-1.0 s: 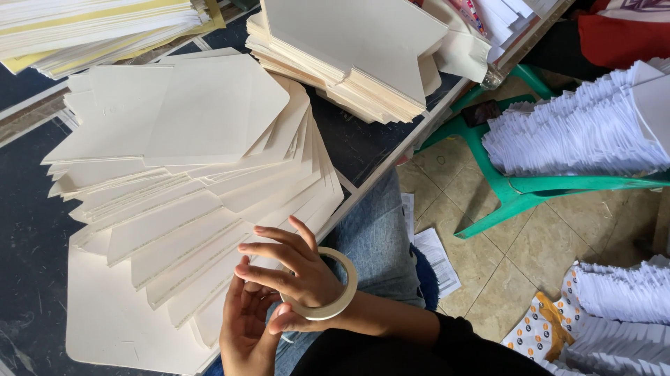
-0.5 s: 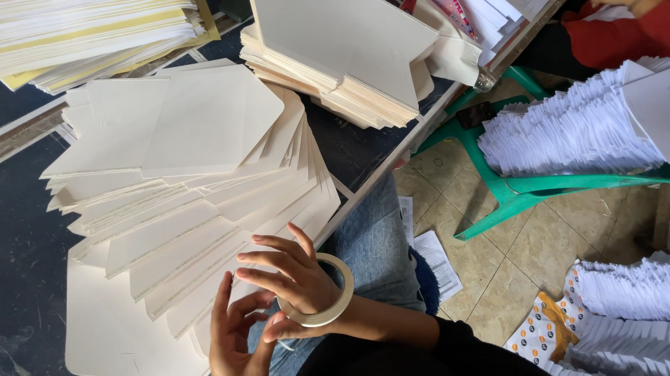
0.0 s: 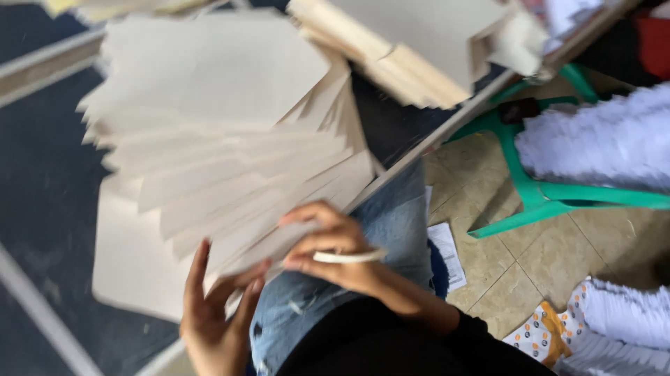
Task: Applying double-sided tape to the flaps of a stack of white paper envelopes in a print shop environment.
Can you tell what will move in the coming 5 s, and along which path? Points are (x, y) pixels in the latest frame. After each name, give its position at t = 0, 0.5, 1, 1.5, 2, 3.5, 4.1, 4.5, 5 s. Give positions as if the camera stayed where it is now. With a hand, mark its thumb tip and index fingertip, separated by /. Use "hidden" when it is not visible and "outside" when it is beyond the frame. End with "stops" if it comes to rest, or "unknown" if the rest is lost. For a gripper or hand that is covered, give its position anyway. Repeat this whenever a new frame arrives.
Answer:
roll of double-sided tape: (349, 255) (339, 244) (342, 246) (363, 220) (375, 220) (353, 228) (356, 241) (335, 227) (322, 198)
small dark cutter blade: hidden (205, 222) (215, 221) (220, 219) (276, 196) hidden hidden (227, 214) (82, 257)
left hand: (262, 282)/(201, 241) (255, 258)/(192, 219) (270, 252)/(204, 217) (277, 248)/(208, 215) (294, 216)/(269, 186) (259, 267)/(259, 223) (254, 252)/(239, 213) (232, 230)/(236, 204) (157, 269)/(63, 263)
right hand: (287, 266)/(292, 260) (280, 249)/(290, 247) (284, 244)/(290, 243) (306, 222)/(323, 220) (316, 203)/(336, 201) (303, 212)/(303, 212) (308, 223)/(305, 221) (273, 219)/(270, 206) (277, 171)/(261, 156)

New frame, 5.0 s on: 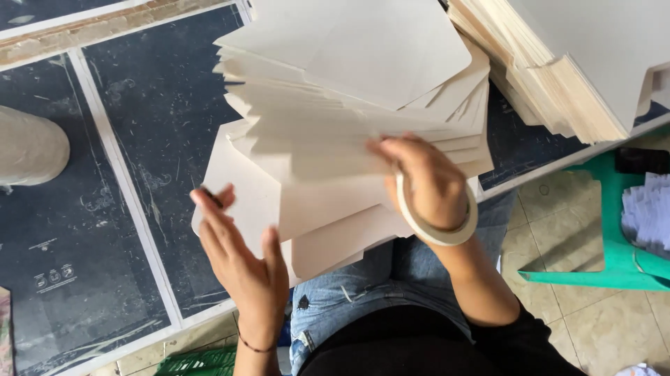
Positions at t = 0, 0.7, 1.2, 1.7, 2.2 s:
roll of double-sided tape: (437, 205) (416, 197) (377, 241) (390, 245) (450, 203)
small dark cutter blade: (210, 197) (228, 209) (265, 179) (272, 178) (306, 204)
left hand: (267, 227)/(195, 198) (280, 228)/(215, 208) (290, 221)/(257, 172) (302, 224)/(265, 170) (298, 219)/(303, 195)
right hand: (392, 162)/(390, 145) (341, 198)/(348, 150) (314, 225)/(316, 228) (322, 218)/(332, 183) (393, 180)/(407, 183)

